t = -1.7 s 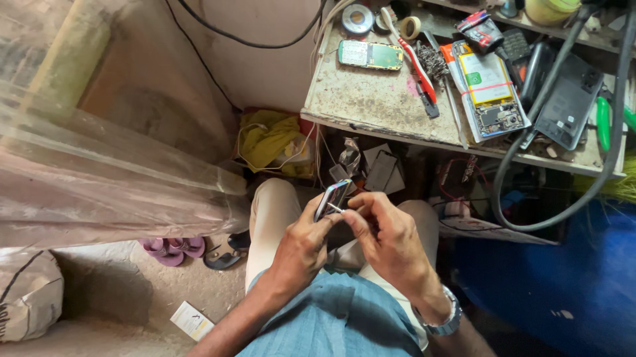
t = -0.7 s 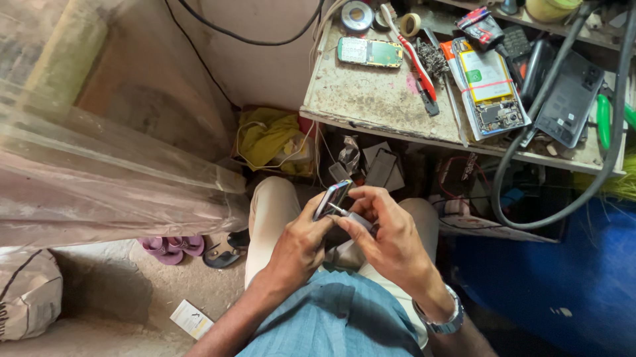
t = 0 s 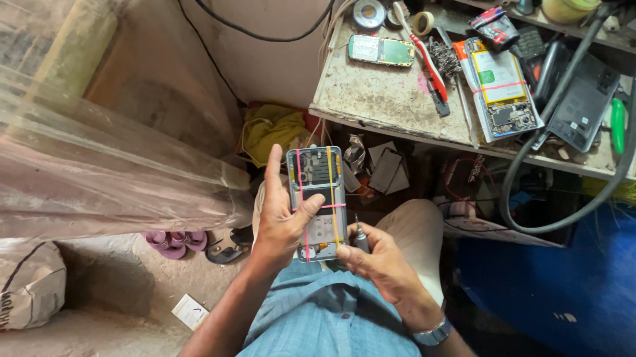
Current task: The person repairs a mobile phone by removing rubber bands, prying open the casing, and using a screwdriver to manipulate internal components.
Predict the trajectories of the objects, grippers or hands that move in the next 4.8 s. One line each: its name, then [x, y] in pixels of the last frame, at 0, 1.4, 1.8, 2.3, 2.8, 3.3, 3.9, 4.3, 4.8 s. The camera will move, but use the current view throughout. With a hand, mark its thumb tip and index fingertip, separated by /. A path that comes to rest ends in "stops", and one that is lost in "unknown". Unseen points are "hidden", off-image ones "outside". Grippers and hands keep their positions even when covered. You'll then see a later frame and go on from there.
opened smartphone with pink and yellow rubber bands: [319, 203] [317, 217] [315, 221] [317, 223] [312, 230] [322, 233] [323, 230] [316, 224] [316, 215]
small precision screwdriver: [361, 240] [363, 248] [365, 251] [366, 252] [369, 256] [387, 228] [380, 164] [378, 99] [389, 134]
left hand: [320, 198]/[277, 147] [297, 180]/[298, 157] [285, 180]/[283, 165] [283, 185]/[292, 166] [274, 202]/[276, 178] [283, 214]/[283, 169] [316, 231]/[323, 221] [301, 213]/[315, 204] [307, 208]/[314, 185]
right hand: [342, 251]/[343, 241] [344, 260]/[347, 255] [344, 265]/[348, 261] [347, 267]/[350, 263] [350, 273]/[353, 267] [369, 244]/[369, 245] [384, 174]/[378, 157] [359, 99]/[368, 92] [375, 137]/[382, 128]

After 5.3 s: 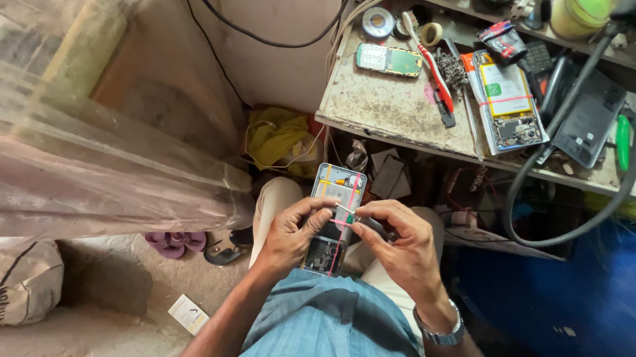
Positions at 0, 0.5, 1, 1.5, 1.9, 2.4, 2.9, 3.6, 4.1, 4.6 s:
small precision screwdriver: [370, 223] [368, 238] [379, 228] [372, 221] [369, 223] [359, 220] [366, 224] [359, 219] [365, 223] [356, 218]
left hand: [327, 215]/[337, 205] [330, 227]/[337, 225] [331, 232]/[337, 220] [332, 238]/[341, 221] [323, 245]/[339, 222] [324, 243]/[338, 224] [319, 245]/[337, 222] [321, 244]/[338, 223] [317, 244]/[336, 221] [315, 244]/[333, 221]
right hand: [355, 229]/[360, 213] [357, 242]/[357, 225] [369, 232]/[375, 218] [361, 221]/[366, 210] [357, 228]/[367, 213] [354, 215]/[361, 208] [353, 231]/[365, 202] [360, 213]/[361, 204] [354, 225]/[363, 202] [352, 218]/[360, 209]

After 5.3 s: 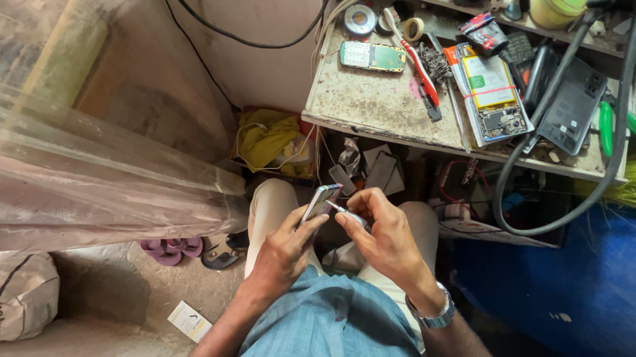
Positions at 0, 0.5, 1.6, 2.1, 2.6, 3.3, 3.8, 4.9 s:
opened smartphone with pink and yellow rubber bands: [319, 210] [317, 229] [321, 229] [305, 229] [303, 226] [315, 225] [322, 229] [324, 226]
small precision screwdriver: [353, 217] [374, 181] [356, 197] [372, 133] [362, 112] [366, 219] [361, 231] [350, 215]
left hand: [309, 241]/[324, 216] [314, 230]/[320, 217] [319, 236]/[325, 223] [302, 227]/[308, 213] [300, 223]/[305, 207] [312, 224]/[319, 210] [319, 226]/[327, 218] [322, 230]/[330, 215]
right hand: [339, 216]/[351, 206] [370, 191]/[371, 171] [329, 202]/[338, 197] [362, 132]/[369, 119] [349, 111]/[355, 101] [357, 222]/[358, 206] [353, 235]/[351, 220] [341, 220]/[344, 202]

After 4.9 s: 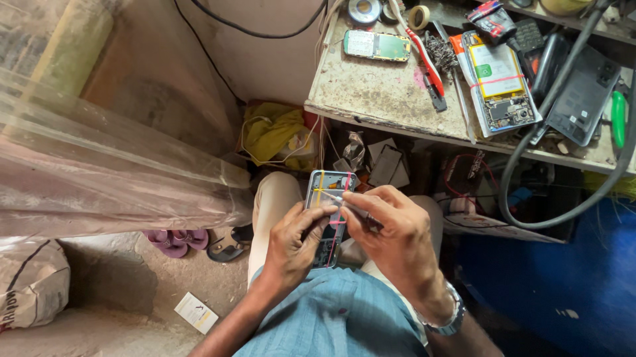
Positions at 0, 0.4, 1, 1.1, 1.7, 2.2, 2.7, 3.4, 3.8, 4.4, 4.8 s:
opened smartphone with pink and yellow rubber bands: [327, 218] [327, 217] [324, 220] [324, 220] [320, 207] [319, 206] [317, 203] [314, 201] [313, 201] [295, 206] [288, 211]
small precision screwdriver: [353, 206] [362, 204] [382, 200] [382, 201] [374, 198] [367, 196] [369, 196] [362, 193] [362, 194] [381, 146] [366, 93]
left hand: [325, 222]/[333, 207] [325, 223]/[333, 208] [323, 224]/[331, 209] [323, 225]/[331, 210] [312, 236]/[329, 209] [311, 234]/[328, 210] [311, 231]/[325, 208] [307, 230]/[322, 206] [305, 229]/[320, 206] [294, 215]/[299, 200] [286, 214]/[291, 201]
right hand: [344, 211]/[346, 193] [352, 206]/[356, 188] [371, 200]/[375, 183] [371, 201]/[374, 186] [362, 199]/[371, 191] [363, 197]/[365, 188] [359, 199]/[366, 187] [362, 192]/[366, 181] [361, 190]/[367, 180] [372, 150]/[385, 144] [348, 91]/[360, 86]

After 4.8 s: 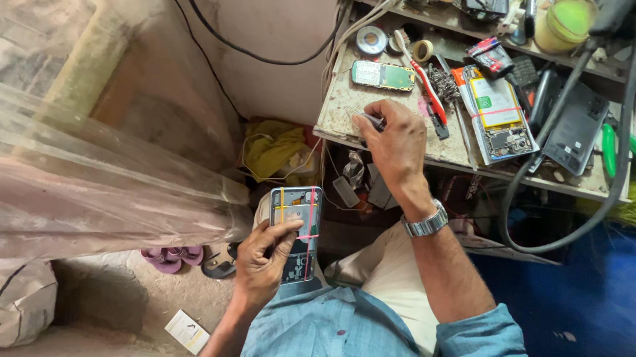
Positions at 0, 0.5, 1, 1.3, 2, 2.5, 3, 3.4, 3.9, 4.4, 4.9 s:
opened smartphone with pink and yellow rubber bands: [295, 234] [316, 228] [330, 237] [332, 241] [331, 241] [329, 240] [328, 238] [330, 239] [331, 234] [329, 239] [341, 236]
small precision screwdriver: [374, 121] [370, 208] [365, 247] [369, 249] [372, 255] [368, 258] [379, 244] [377, 227] [377, 225] [377, 239] [377, 246]
left hand: [294, 237]/[298, 224] [313, 228]/[319, 214] [325, 234]/[332, 225] [329, 242]/[335, 227] [327, 239]/[333, 234] [326, 238]/[330, 235] [330, 241]/[332, 231] [331, 246]/[339, 234] [328, 249]/[340, 232] [329, 242]/[334, 230] [340, 236]/[345, 233]
right hand: [356, 119]/[368, 115] [359, 213]/[367, 201] [352, 254]/[358, 240] [360, 252]/[357, 240] [358, 259]/[362, 244] [354, 265]/[357, 248] [368, 246]/[373, 229] [367, 228]/[374, 212] [366, 225]/[375, 213] [375, 237]/[376, 225] [375, 242]/[369, 233]

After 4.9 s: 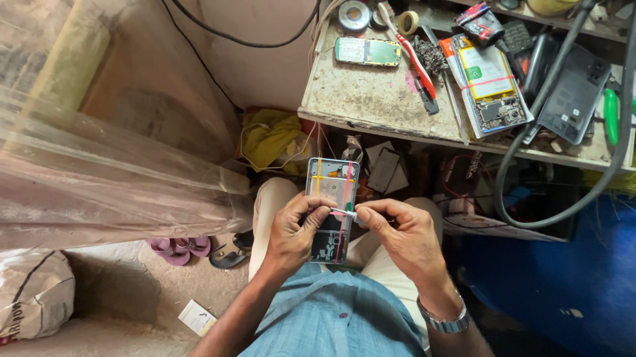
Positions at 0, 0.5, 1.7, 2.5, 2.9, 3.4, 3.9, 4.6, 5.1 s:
opened smartphone with pink and yellow rubber bands: [329, 210] [331, 211] [330, 211] [323, 200] [323, 198] [321, 198] [322, 198] [320, 197] [301, 207]
small precision screwdriver: [366, 218] [368, 217] [376, 194] [366, 198] [363, 196] [366, 201] [363, 198] [362, 199] [372, 143]
left hand: [328, 210]/[333, 207] [330, 210]/[334, 208] [330, 217]/[336, 206] [310, 233]/[331, 207] [304, 240]/[328, 207] [305, 241]/[328, 209] [305, 238]/[329, 209] [304, 233]/[325, 208] [302, 214]/[308, 203]
right hand: [363, 214]/[357, 206] [362, 215]/[361, 207] [364, 192]/[370, 179] [355, 197]/[362, 189] [355, 196]/[362, 188] [354, 204]/[365, 175] [359, 196]/[369, 173] [351, 198]/[361, 194] [362, 144]/[375, 141]

